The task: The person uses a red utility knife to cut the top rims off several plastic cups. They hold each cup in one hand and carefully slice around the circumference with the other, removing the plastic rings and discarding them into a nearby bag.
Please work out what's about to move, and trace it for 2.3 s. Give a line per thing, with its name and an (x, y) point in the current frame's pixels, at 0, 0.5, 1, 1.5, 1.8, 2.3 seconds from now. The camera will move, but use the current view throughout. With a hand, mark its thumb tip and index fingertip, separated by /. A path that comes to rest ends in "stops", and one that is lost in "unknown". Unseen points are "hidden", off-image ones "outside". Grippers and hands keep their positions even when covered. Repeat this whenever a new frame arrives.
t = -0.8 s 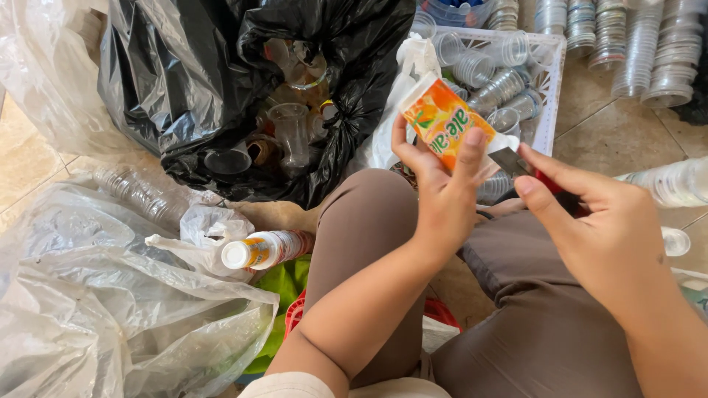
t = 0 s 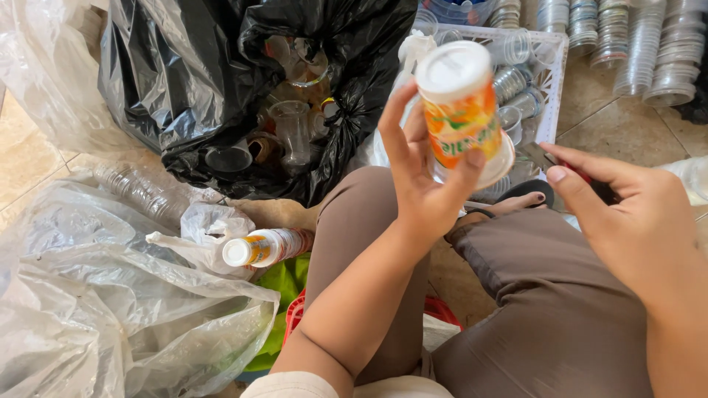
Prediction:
orange and white Ale-Ale plastic cup: (462, 113) (468, 116) (452, 121) (449, 118) (434, 107) (480, 133)
red utility knife: (581, 180) (578, 183) (562, 183) (567, 187) (571, 207) (565, 168)
left hand: (479, 152)/(414, 84) (487, 158)/(421, 87) (465, 152)/(403, 87) (460, 143)/(396, 87) (426, 124)/(399, 89) (430, 135)/(460, 125)
right hand: (557, 178)/(551, 151) (558, 185)/(552, 161) (539, 192)/(536, 161) (551, 173)/(544, 150) (561, 161)/(535, 142) (523, 145)/(529, 140)

